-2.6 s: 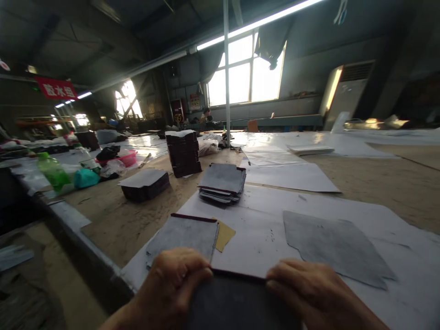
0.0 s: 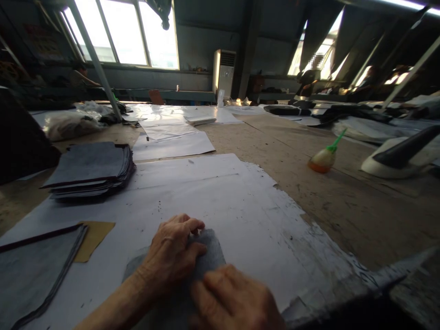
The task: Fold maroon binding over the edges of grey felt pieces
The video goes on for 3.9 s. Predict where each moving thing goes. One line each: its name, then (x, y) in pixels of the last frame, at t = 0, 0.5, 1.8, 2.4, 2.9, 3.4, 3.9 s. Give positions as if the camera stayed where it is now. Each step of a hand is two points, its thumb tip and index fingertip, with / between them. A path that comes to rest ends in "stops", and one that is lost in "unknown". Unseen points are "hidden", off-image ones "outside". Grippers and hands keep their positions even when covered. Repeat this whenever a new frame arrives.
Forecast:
grey felt piece with maroon edge: (189, 289) (201, 278) (197, 275) (184, 281) (172, 272) (154, 298) (144, 294)
left hand: (198, 242)/(206, 230) (201, 240)/(213, 238) (174, 250)/(195, 243) (176, 244)/(195, 238) (186, 246)/(196, 239) (157, 252)/(176, 245) (154, 255)/(172, 248)
right hand: (197, 301)/(191, 293) (229, 256)/(215, 247) (230, 248)/(212, 238) (230, 242)/(212, 235) (211, 249)/(196, 243) (203, 254)/(187, 243) (184, 258)/(176, 262)

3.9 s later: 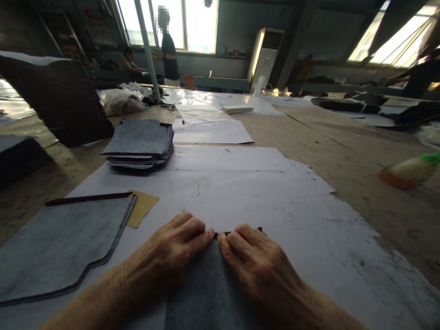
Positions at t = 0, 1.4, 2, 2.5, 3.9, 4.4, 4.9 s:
grey felt piece with maroon edge: (213, 289) (208, 290) (212, 282) (214, 280) (188, 309) (166, 310) (67, 317)
left hand: (200, 241)/(218, 239) (170, 240)/(190, 240) (149, 276)/(173, 262) (154, 288)/(176, 266) (145, 269)/(162, 263) (153, 274)/(164, 275) outside/(6, 294)
right hand: (230, 252)/(219, 253) (208, 252)/(190, 240) (213, 256)/(182, 240) (215, 259)/(179, 244) (215, 299)/(188, 301) unknown

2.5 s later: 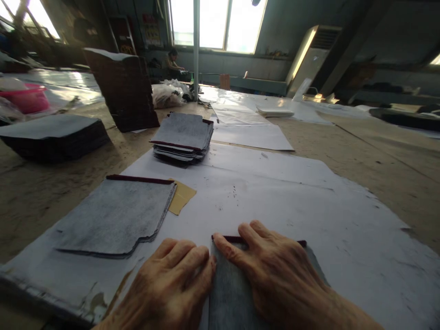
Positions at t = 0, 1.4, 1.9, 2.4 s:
grey felt piece with maroon edge: (251, 291) (236, 316) (221, 311) (138, 285)
left hand: (196, 280)/(216, 265) (190, 259)/(207, 259) (207, 269)/(216, 273) (83, 237)/(95, 249)
right hand: (250, 269)/(215, 243) (274, 319)/(233, 306) unknown

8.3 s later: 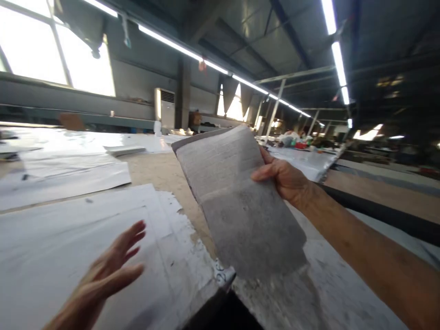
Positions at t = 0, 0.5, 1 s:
stack of grey felt pieces: hidden (172, 241) (97, 291)

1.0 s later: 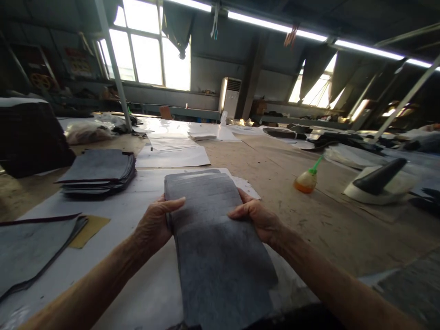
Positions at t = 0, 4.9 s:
stack of grey felt pieces: (217, 243) (185, 208)

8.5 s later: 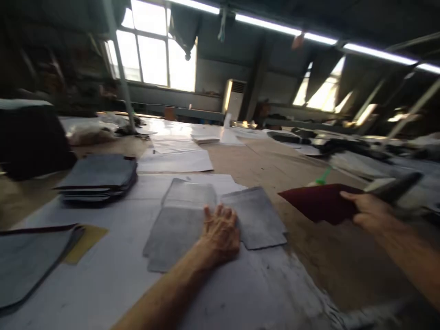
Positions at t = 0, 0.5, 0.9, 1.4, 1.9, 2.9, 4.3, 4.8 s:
grey felt piece with maroon back: hidden (282, 249) (245, 288) (266, 275) (192, 313) outside (212, 325) (210, 326)
left hand: (239, 230)/(243, 216) (212, 191)/(218, 207) (192, 261)/(197, 246) (193, 243)/(203, 235) (187, 246)/(199, 242) (209, 280)/(215, 269) (211, 279)/(235, 279) (214, 281)/(231, 285)

